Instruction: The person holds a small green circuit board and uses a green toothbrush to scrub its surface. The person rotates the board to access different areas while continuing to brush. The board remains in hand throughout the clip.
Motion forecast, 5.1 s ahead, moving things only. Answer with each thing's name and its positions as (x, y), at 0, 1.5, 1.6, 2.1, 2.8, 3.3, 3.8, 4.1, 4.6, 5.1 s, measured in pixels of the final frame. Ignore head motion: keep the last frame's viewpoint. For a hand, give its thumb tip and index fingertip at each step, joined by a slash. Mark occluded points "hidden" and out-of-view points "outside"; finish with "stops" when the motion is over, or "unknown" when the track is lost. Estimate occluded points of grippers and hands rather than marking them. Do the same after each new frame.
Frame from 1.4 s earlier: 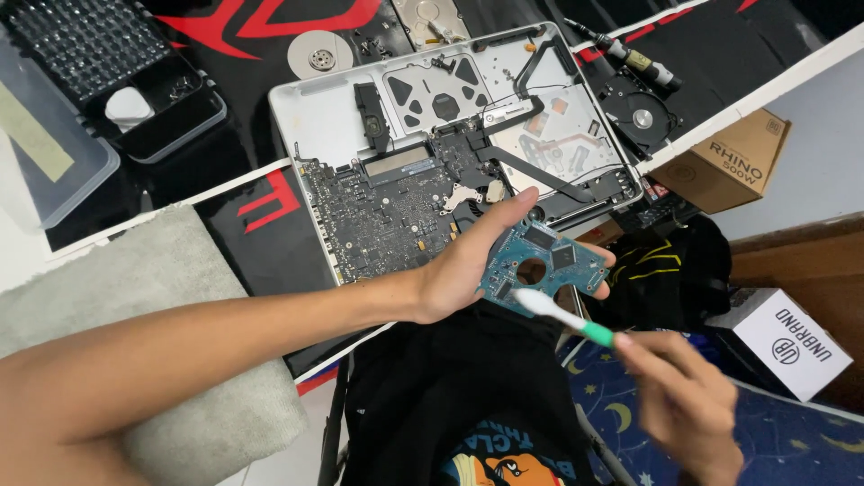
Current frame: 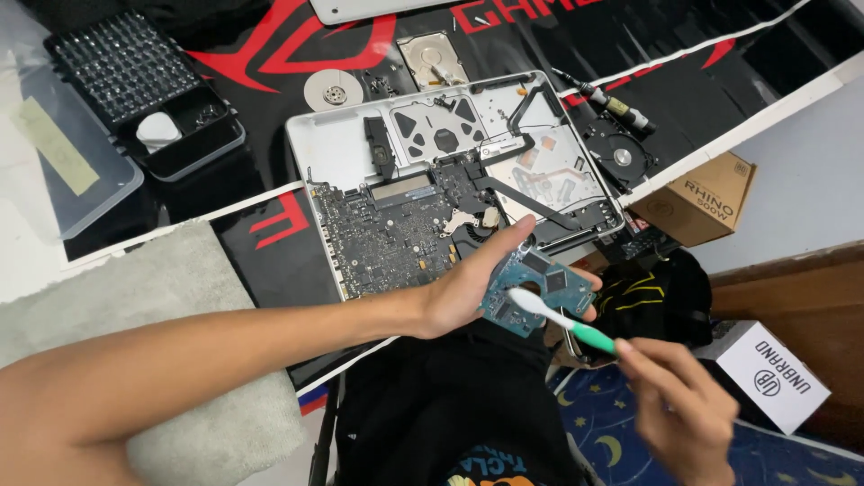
small blue-green circuit board: (535, 289) (530, 289) (532, 292) (535, 303) stops
green and white toothbrush: (591, 336) (573, 356) (574, 356) (570, 349) (570, 342) (593, 332) (604, 322) (613, 318) (598, 324) (624, 334)
left hand: (527, 218)/(599, 289) (522, 216)/(589, 286) (523, 219)/(570, 255) (540, 226)/(602, 292) (540, 232)/(602, 303) (542, 232)/(606, 307) (534, 233)/(555, 248) (535, 232)/(577, 275) (538, 232)/(587, 313) (536, 229)/(607, 296)
right hand: (626, 366)/(618, 345) (632, 362)/(608, 351) (641, 358)/(615, 350) (644, 352)/(614, 342) (629, 349)/(617, 335) (643, 345)/(629, 327) (648, 343)/(634, 329) (659, 339)/(647, 323) (648, 342)/(638, 325) (673, 351)/(663, 333)

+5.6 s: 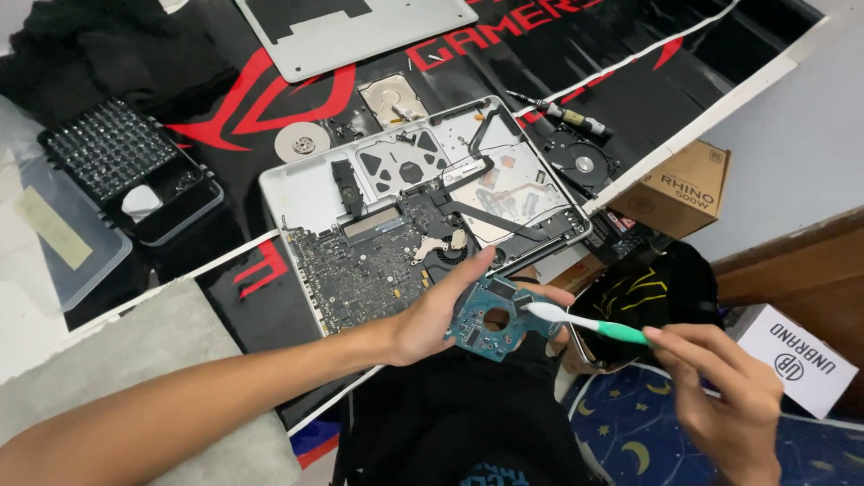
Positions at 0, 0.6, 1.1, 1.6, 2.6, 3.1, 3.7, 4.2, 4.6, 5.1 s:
green and white toothbrush: (616, 331) (599, 332) (616, 334) (631, 335) (597, 347) (591, 353) (628, 338) (601, 338) (606, 339) (589, 351)
right hand: (663, 349)/(646, 329) (654, 352)/(636, 329) (668, 356)/(651, 331) (676, 358)/(659, 335) (647, 368)/(629, 345) (639, 371)/(623, 346) (666, 360)/(652, 336) (637, 362)/(625, 338) (644, 361)/(630, 338) (636, 369)/(618, 344)

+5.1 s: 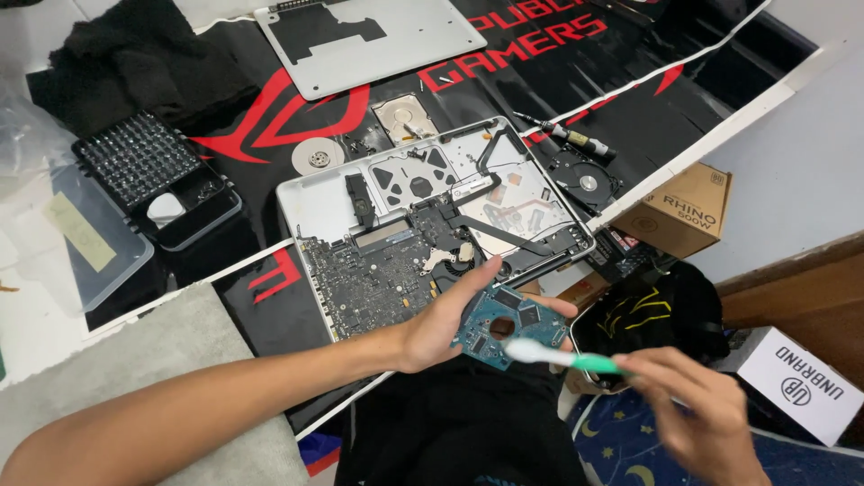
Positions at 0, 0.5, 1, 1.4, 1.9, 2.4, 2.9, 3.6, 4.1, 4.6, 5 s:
green and white toothbrush: (591, 362) (597, 367) (618, 362) (619, 361) (639, 348) (620, 348) (604, 365) (618, 353) (602, 365) (628, 351) (620, 350)
right hand: (638, 380)/(619, 355) (646, 380)/(627, 357) (667, 377)/(647, 357) (666, 376)/(646, 357) (675, 370)/(662, 349) (658, 373)/(646, 347) (655, 378)/(633, 356) (660, 378)/(646, 350) (652, 380)/(632, 356) (668, 370)/(650, 350) (661, 370)/(645, 350)

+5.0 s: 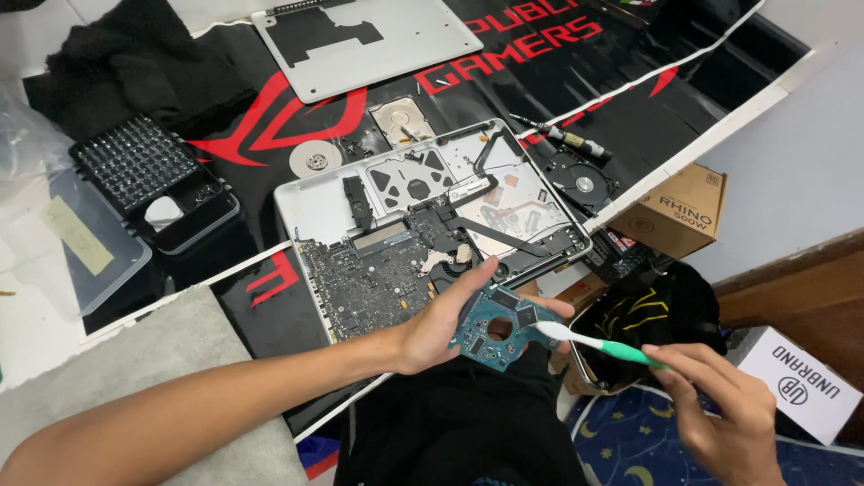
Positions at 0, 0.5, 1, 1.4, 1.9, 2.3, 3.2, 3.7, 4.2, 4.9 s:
right hand: (659, 369)/(642, 349) (658, 375)/(641, 350) (656, 378)/(642, 355) (655, 379)/(645, 354) (658, 374)/(663, 360) (653, 380)/(657, 366) (657, 375)/(664, 359) (662, 367)/(667, 355) (659, 377)/(663, 360) (666, 373)/(672, 355)

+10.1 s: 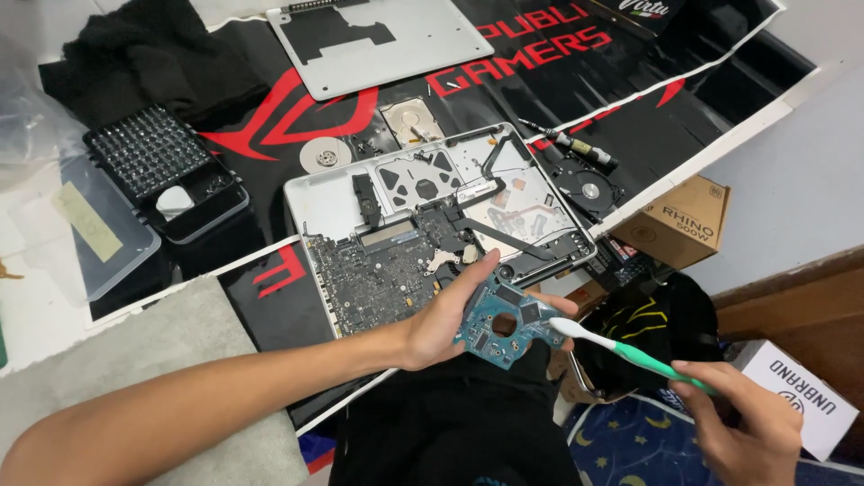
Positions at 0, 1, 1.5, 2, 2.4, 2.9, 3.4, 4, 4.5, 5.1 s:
green and white toothbrush: (633, 355) (632, 378) (639, 352) (624, 352) (617, 359) (638, 350) (593, 349) (580, 344) (552, 363) (554, 368)
right hand: (676, 379)/(680, 365) (681, 381)/(682, 375) (684, 370)/(684, 363) (672, 372)/(668, 358) (670, 377)/(664, 359) (690, 372)/(677, 357) (641, 376)/(635, 357) (615, 373)/(613, 357) (604, 381)/(600, 363) (609, 379)/(602, 367)

